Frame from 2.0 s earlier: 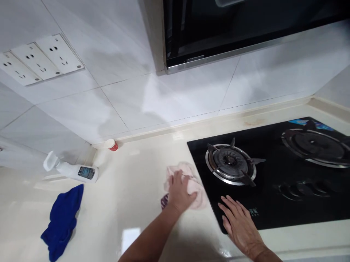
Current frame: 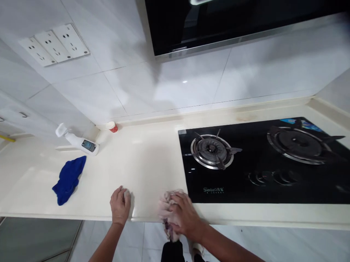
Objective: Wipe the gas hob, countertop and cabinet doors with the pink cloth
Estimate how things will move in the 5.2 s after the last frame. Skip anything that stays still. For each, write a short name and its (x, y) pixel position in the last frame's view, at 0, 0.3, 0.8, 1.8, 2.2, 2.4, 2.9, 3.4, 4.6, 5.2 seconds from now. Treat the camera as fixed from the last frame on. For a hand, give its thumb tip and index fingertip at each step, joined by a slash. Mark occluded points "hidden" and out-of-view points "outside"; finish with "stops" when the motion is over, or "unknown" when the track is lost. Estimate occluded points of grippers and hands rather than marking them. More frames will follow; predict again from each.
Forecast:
pink cloth: (171, 211) (233, 216) (213, 190) (263, 212) (321, 204) (278, 200) (233, 181) (241, 190) (226, 191) (232, 196)
right hand: (172, 224)/(169, 209) (242, 230)/(241, 221) (206, 190)/(206, 179) (268, 225)/(267, 213) (310, 199)/(328, 198) (266, 198)/(275, 193) (228, 177)/(229, 166) (252, 178)/(251, 173) (224, 200)/(228, 195) (254, 201)/(254, 187)

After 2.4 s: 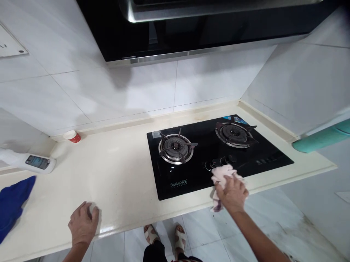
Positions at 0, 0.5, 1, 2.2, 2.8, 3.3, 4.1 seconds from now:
pink cloth: (226, 183) (194, 174) (199, 180) (189, 184) (192, 187) (164, 195) (200, 186)
left hand: (95, 208)/(92, 205) (95, 207)/(92, 205) (94, 208)/(92, 206) (95, 209)/(92, 205) (95, 210)/(93, 206) (102, 209)/(102, 202) (125, 210)/(127, 202)
right hand: (218, 183)/(224, 177) (190, 171)/(191, 162) (205, 169)/(205, 164) (188, 193)/(191, 187) (206, 187)/(207, 176) (160, 207)/(159, 193) (199, 191)/(200, 184)

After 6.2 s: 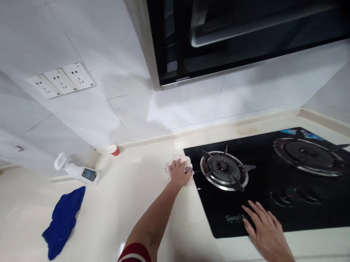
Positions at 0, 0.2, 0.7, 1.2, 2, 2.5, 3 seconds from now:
pink cloth: (180, 168) (185, 207) (171, 195) (186, 212) (175, 179) (137, 251) (181, 249)
left hand: (195, 190)/(190, 182) (201, 224)/(194, 209) (181, 201)/(176, 191) (202, 230)/(195, 210) (188, 183)/(180, 172) (148, 252)/(143, 234) outside/(189, 254)
right hand: (246, 222)/(243, 208) (247, 223)/(244, 208) (247, 224)/(244, 208) (221, 222)/(223, 205) (218, 221)/(219, 203) (221, 226)/(221, 205) (220, 224)/(221, 205)

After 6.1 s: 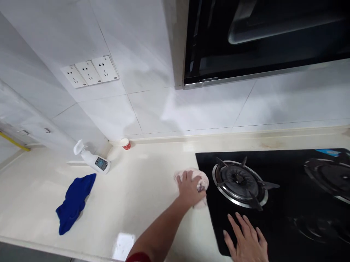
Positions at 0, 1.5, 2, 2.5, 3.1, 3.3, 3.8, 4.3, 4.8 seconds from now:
pink cloth: (192, 186) (187, 197) (195, 243) (184, 231) (172, 219) (144, 226) (177, 155) (193, 183) (196, 187)
left hand: (204, 192)/(201, 179) (202, 208)/(199, 196) outside/(201, 244) (152, 252)/(156, 236) (145, 242)/(141, 222) (140, 240)/(135, 221) (137, 234)/(138, 222) (140, 232)/(139, 222) (139, 230)/(139, 220)

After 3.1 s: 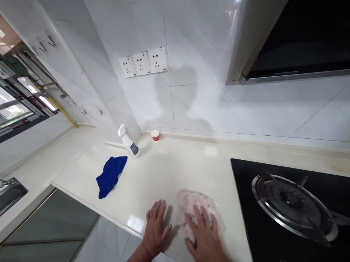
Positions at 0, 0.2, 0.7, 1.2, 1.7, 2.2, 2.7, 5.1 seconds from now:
pink cloth: (198, 214) (170, 211) (210, 154) (227, 186) (230, 191) outside (188, 232) outside
left hand: (170, 225)/(168, 207) (165, 222)/(163, 204) (162, 216)/(164, 206) (164, 216)/(164, 206) (163, 213)/(163, 205) (164, 213)/(163, 204) (164, 214)/(164, 206) (234, 236)/(223, 223)
right hand: (188, 236)/(185, 215) (164, 233)/(156, 214) (205, 160)/(205, 155) (232, 190)/(226, 183) (229, 206)/(226, 198) outside (186, 256)/(187, 241) outside

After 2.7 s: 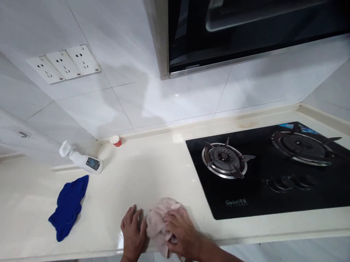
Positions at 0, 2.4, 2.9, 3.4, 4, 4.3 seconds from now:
pink cloth: (165, 224) (299, 228) outside outside (313, 167) (306, 165)
left hand: (142, 220)/(140, 211) (198, 205)/(190, 199) (196, 206)/(188, 199) stops
right hand: (167, 247)/(166, 232) (310, 221)/(292, 221) outside outside (278, 165)/(280, 161) (283, 170)/(273, 164)

